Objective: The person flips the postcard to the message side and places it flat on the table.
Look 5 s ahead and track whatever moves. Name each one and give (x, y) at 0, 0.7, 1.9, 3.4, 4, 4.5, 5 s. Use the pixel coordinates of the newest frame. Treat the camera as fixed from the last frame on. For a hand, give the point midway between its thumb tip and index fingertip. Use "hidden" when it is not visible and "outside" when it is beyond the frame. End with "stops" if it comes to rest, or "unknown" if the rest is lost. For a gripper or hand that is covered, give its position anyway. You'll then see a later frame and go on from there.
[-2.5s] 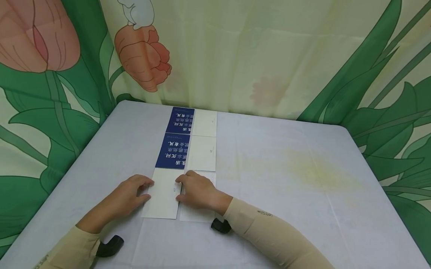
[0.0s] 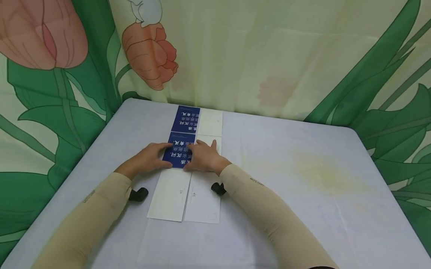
left hand: (173, 155) (172, 155) (167, 143) (169, 146) stops
right hand: (186, 157) (186, 155) (191, 142) (194, 144) (193, 149) stops

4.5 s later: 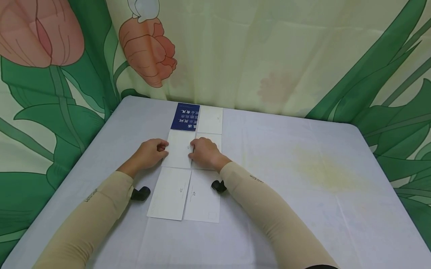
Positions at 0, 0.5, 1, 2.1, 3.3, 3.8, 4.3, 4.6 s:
left hand: (169, 149) (169, 148) (169, 148) (169, 148) (178, 121) (178, 124) (177, 124) (176, 121)
right hand: (192, 149) (192, 150) (191, 150) (191, 145) (194, 124) stops

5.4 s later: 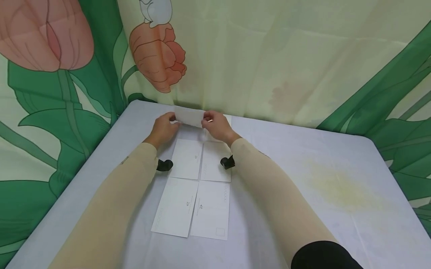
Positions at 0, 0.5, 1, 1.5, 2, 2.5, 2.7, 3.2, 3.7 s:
blue postcard with white back: (189, 117) (192, 115) (192, 116) (193, 121) stops
left hand: (180, 119) (179, 113) (182, 116) (185, 122) (185, 125) stops
right hand: (204, 119) (207, 114) (205, 117) (205, 125) (204, 128) stops

